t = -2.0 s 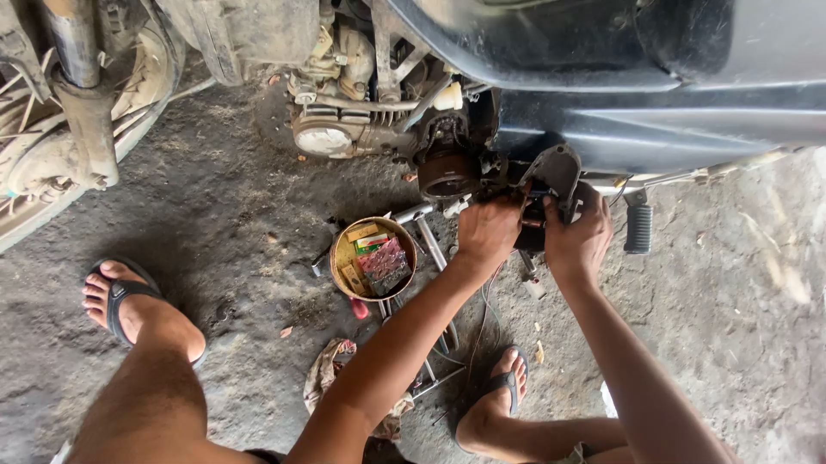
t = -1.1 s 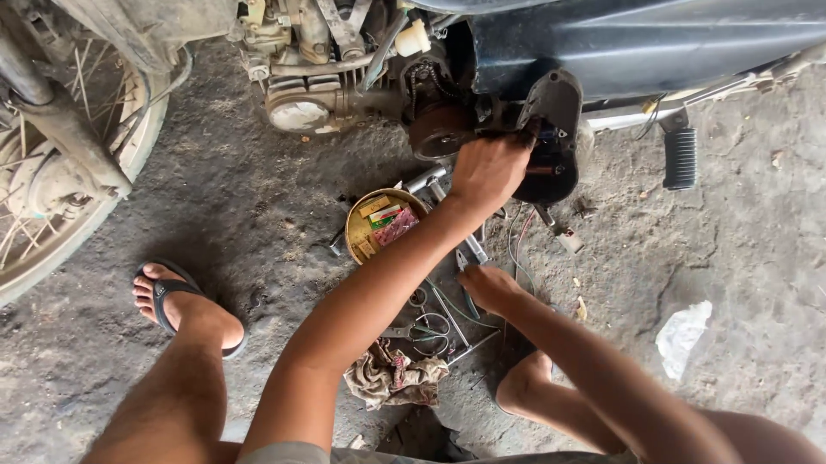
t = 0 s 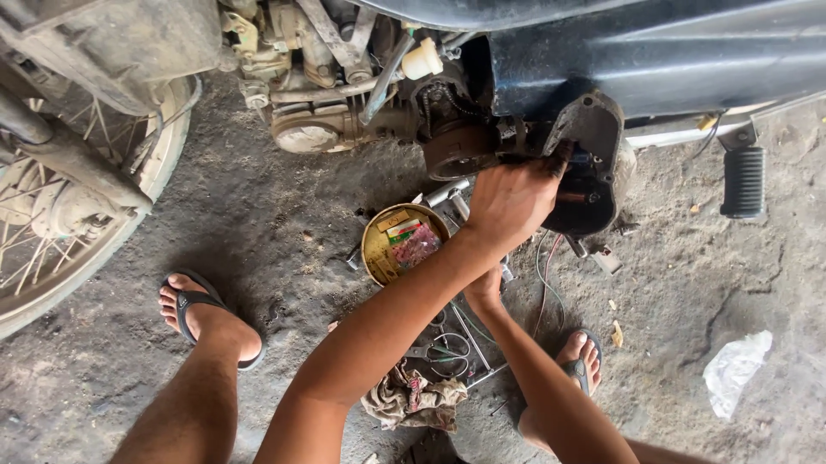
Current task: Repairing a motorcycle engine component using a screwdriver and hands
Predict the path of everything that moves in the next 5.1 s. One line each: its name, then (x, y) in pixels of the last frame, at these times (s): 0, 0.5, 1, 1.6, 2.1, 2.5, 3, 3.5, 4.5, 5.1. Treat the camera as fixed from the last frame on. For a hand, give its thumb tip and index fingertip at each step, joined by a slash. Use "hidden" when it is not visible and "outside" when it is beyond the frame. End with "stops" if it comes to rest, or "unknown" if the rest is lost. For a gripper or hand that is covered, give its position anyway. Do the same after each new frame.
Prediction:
dark engine cover with stator coils: (582, 168) (579, 165) (578, 159) (581, 155) (582, 159) (583, 158) (576, 165) (580, 166) (597, 151) (608, 161)
left hand: (548, 171)/(542, 197) (556, 165)/(565, 160) (558, 158)/(564, 153) (555, 157)/(561, 157) (554, 161)/(549, 168) (553, 161)/(561, 154) (554, 172)/(568, 150) (553, 168)/(569, 147) (563, 148)/(579, 100) (570, 171)/(566, 182)
right hand: (428, 264)/(426, 251) (464, 281)/(467, 275) (478, 288)/(474, 288) (450, 278)/(451, 273) (457, 266)/(461, 262) (466, 264)/(469, 264) (491, 285)/(492, 284) (465, 271)/(466, 265) (629, 183)/(626, 185) (619, 194)/(619, 192)

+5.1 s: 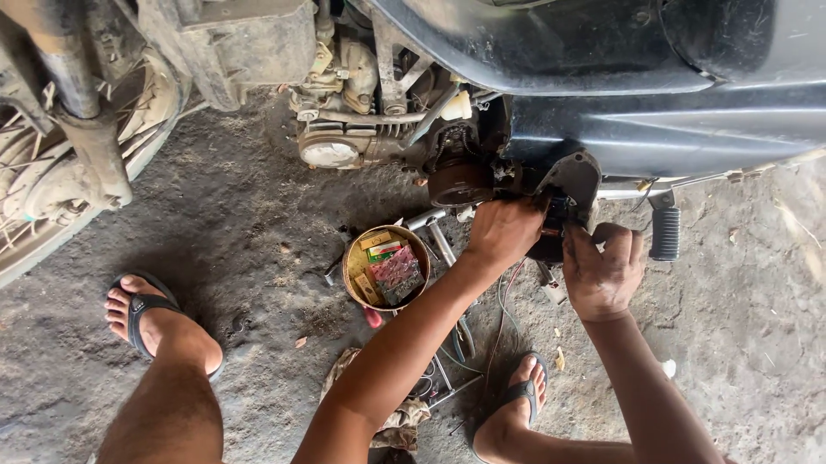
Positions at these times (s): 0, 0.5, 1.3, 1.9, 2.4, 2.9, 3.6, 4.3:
right hand: (572, 231)/(572, 229) (571, 225)/(576, 226) (578, 209)/(574, 218) (569, 209)/(577, 220) (570, 204)/(580, 221) (563, 220)/(576, 220) (575, 209)/(578, 211) (573, 204)/(579, 210)

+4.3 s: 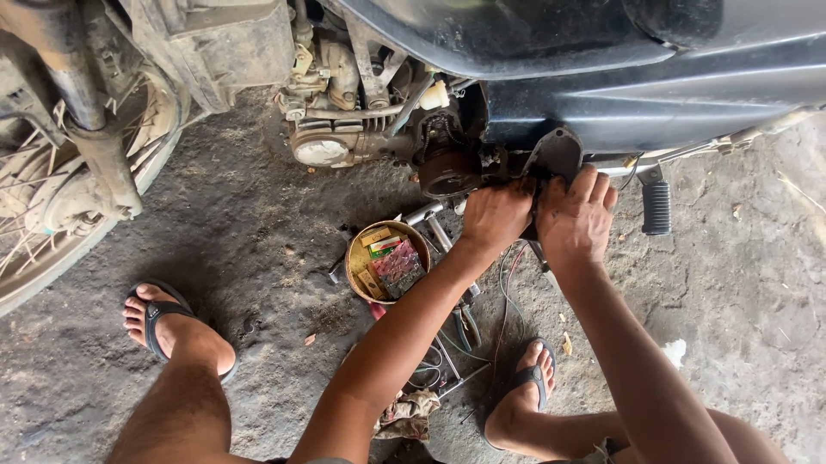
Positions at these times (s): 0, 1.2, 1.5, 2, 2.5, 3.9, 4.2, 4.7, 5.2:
left hand: (524, 204)/(520, 209) (522, 206)/(519, 208) (520, 209)/(518, 205) (536, 196)/(536, 190) (538, 203)/(540, 194) (538, 199)/(538, 193) (544, 199)/(539, 194) (538, 208)/(542, 196) (539, 201)/(539, 187)
right hand: (558, 191)/(565, 197) (544, 198)/(556, 203) (543, 203)/(553, 202) (556, 219)/(589, 193) (556, 215)/(578, 182) (557, 213)/(585, 175) (556, 211)/(583, 175) (557, 211)/(586, 172) (555, 213)/(582, 179)

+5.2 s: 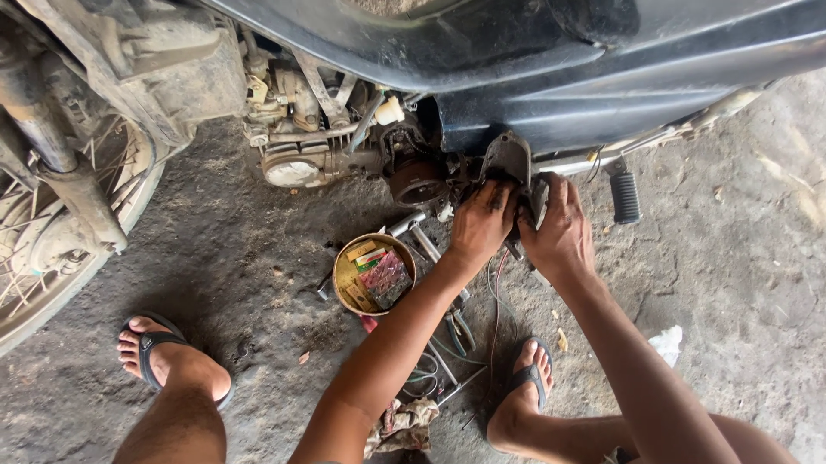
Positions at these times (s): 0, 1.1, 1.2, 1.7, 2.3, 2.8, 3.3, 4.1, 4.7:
dark engine cover with stator coils: (510, 183) (503, 180) (500, 182) (495, 179) stops
round tin of small parts: (374, 275) (338, 263) (313, 253) (276, 245) (271, 241) stops
thick silver T-shaped socket wrench: (426, 244) (426, 244) (426, 244) (426, 244) (426, 244) (426, 244) (419, 244) (376, 229) (371, 224)
left hand: (511, 198)/(509, 185) (297, 245)/(305, 245) (268, 228)/(273, 228) (224, 204)/(237, 204) (377, 269)/(371, 263) (388, 246)/(393, 240) (440, 269)/(444, 266) (376, 226)/(376, 212) (383, 245)/(388, 251)
right hand: (525, 208)/(545, 172) (499, 248)/(499, 212) (503, 248)/(503, 212) (509, 252)/(505, 214) (511, 268)/(512, 243) (510, 283)/(506, 251) (513, 293)/(506, 255) (512, 296)/(504, 259) (516, 282)/(497, 268)

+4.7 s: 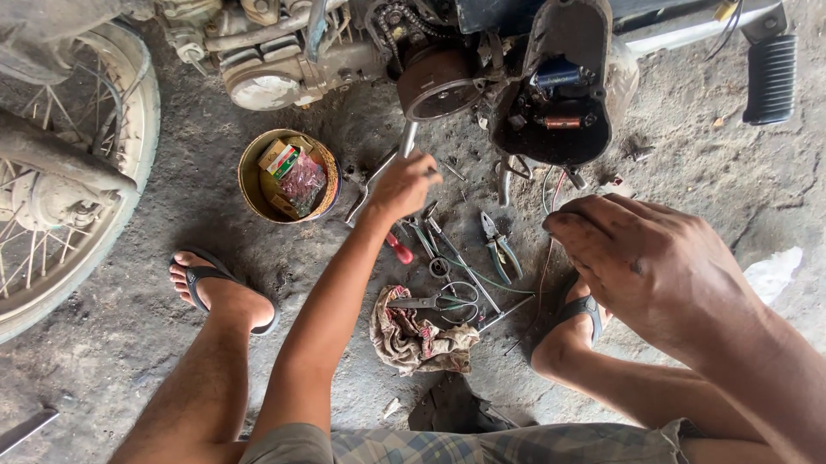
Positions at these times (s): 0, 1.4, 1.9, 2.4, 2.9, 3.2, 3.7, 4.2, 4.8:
small metal screw: hidden hidden hidden hidden (448, 204) (499, 219) (551, 218) (564, 198) (578, 189)
left hand: (428, 173)/(434, 180) (404, 176)/(391, 189) (427, 202)/(424, 209) (426, 204)/(423, 208) (446, 201)/(446, 202) (498, 214)/(508, 192) (544, 223)/(555, 159) (557, 204)/(557, 188) (537, 153)/(540, 147)
right hand: (588, 244)/(560, 225) (571, 258)/(563, 231) (572, 260)/(569, 233) (568, 261)/(565, 233) (573, 254)/(564, 232) (568, 243)/(560, 215) (578, 229)/(562, 217) (588, 202)/(578, 194) (593, 193)/(594, 178)

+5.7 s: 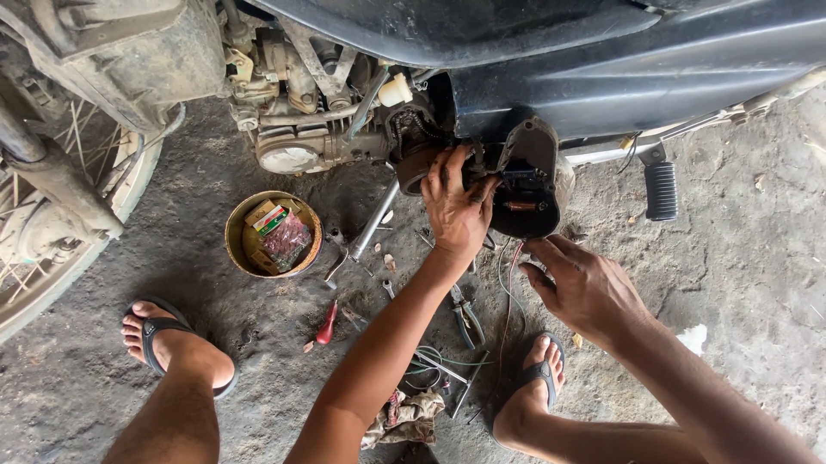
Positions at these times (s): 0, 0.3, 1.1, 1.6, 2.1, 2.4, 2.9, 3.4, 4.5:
small metal washer: hidden hidden hidden (481, 247) (512, 246) (503, 257) (528, 239) (516, 240) hidden
left hand: (497, 176)/(489, 185) (497, 179)/(495, 181) (436, 263)/(432, 264) (478, 246)/(475, 242) (506, 249)/(503, 237) (492, 255)/(509, 235) (520, 255)/(508, 221) (506, 249)/(512, 246) (492, 203)/(494, 197)
right hand: (530, 266)/(530, 239) (531, 271)/(531, 241) (518, 291)/(515, 266) (518, 259)/(516, 237) (523, 251)/(523, 242) (516, 260)/(511, 250) (536, 240)/(537, 231) (534, 243)/(525, 237) (522, 241)/(524, 226)

